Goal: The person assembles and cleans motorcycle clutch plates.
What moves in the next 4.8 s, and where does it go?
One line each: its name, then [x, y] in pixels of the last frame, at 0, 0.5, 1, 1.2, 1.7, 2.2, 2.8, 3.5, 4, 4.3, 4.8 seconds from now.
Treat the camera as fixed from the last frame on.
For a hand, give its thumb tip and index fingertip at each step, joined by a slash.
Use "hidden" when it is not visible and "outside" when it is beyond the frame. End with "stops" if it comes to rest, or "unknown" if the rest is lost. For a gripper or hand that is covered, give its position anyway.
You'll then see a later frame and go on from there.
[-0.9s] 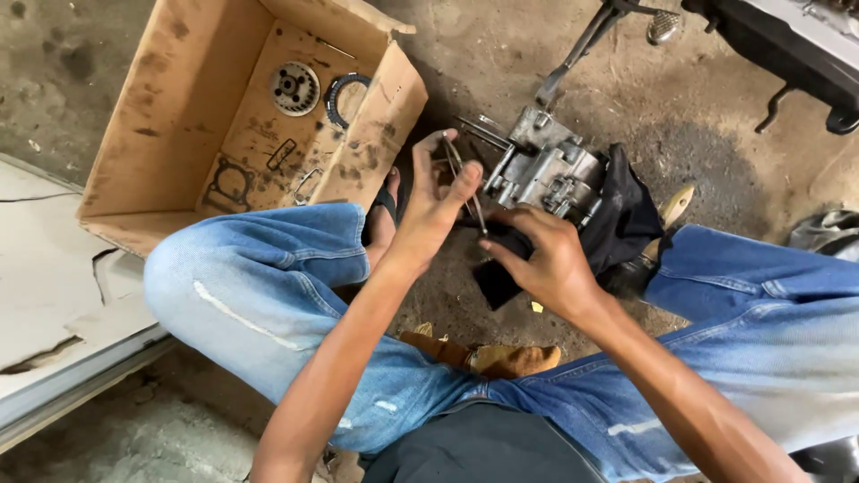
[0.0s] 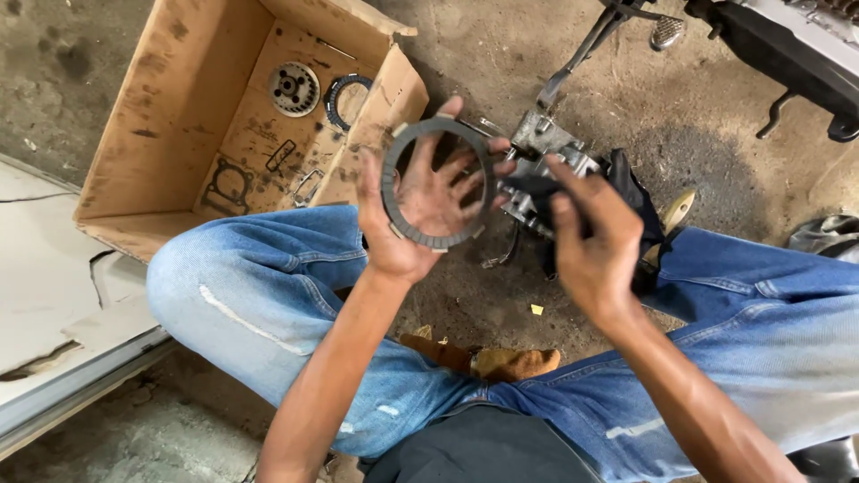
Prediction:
clutch friction plate ring: [438, 182] [429, 187] [444, 175] [471, 195] [489, 212] [482, 219] [485, 221] [481, 217] [456, 197] [447, 195] [440, 183]
small black wiping rag: [540, 201] [499, 249] [485, 289] [523, 258] [513, 228] [497, 262] [509, 203] [501, 200] [504, 220] [502, 221] [477, 237]
left hand: [356, 151]/[452, 104] [371, 169]/[424, 115] [468, 200]/[432, 117] [419, 148]/[496, 128] [432, 160]/[528, 161] [429, 156]/[527, 179] [448, 168]/[517, 190] [445, 174]/[516, 157] [411, 163]/[480, 124] [394, 165]/[468, 122] [380, 155]/[460, 108]
right hand: [557, 196]/[554, 159] [468, 261]/[455, 217] [495, 229]/[472, 234] [552, 177]/[527, 166] [473, 242]/[457, 200] [491, 251]/[453, 208] [505, 221]/[489, 173] [503, 220]/[491, 168] [512, 233]/[506, 183] [506, 243]/[498, 196] [496, 267]/[467, 228]

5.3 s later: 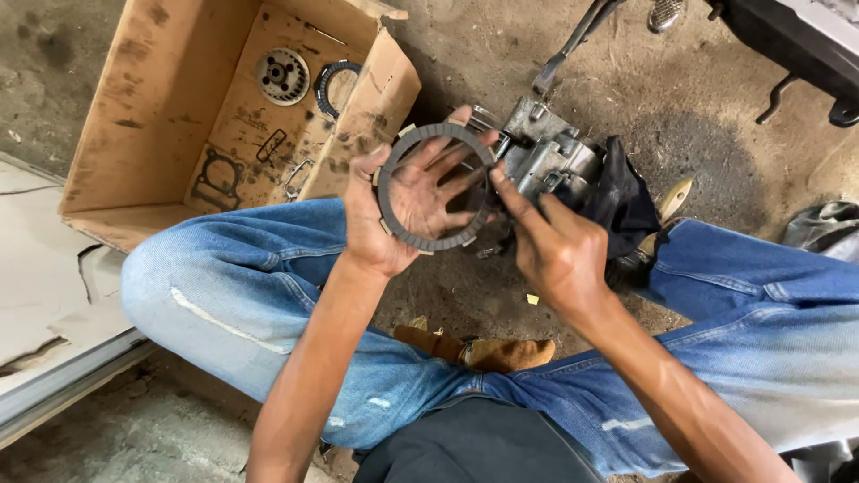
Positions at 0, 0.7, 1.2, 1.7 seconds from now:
clutch friction plate ring: [435, 186] [432, 179] [413, 180] [467, 188]
small black wiping rag: [502, 215] [468, 217] [427, 271] [512, 218]
left hand: [381, 144]/[465, 112] [373, 152]/[438, 100] [367, 169]/[384, 118] [419, 166]/[440, 132]
right hand: [522, 218]/[498, 174] [499, 232]/[469, 193] [431, 264]/[413, 221] [514, 236]/[500, 208]

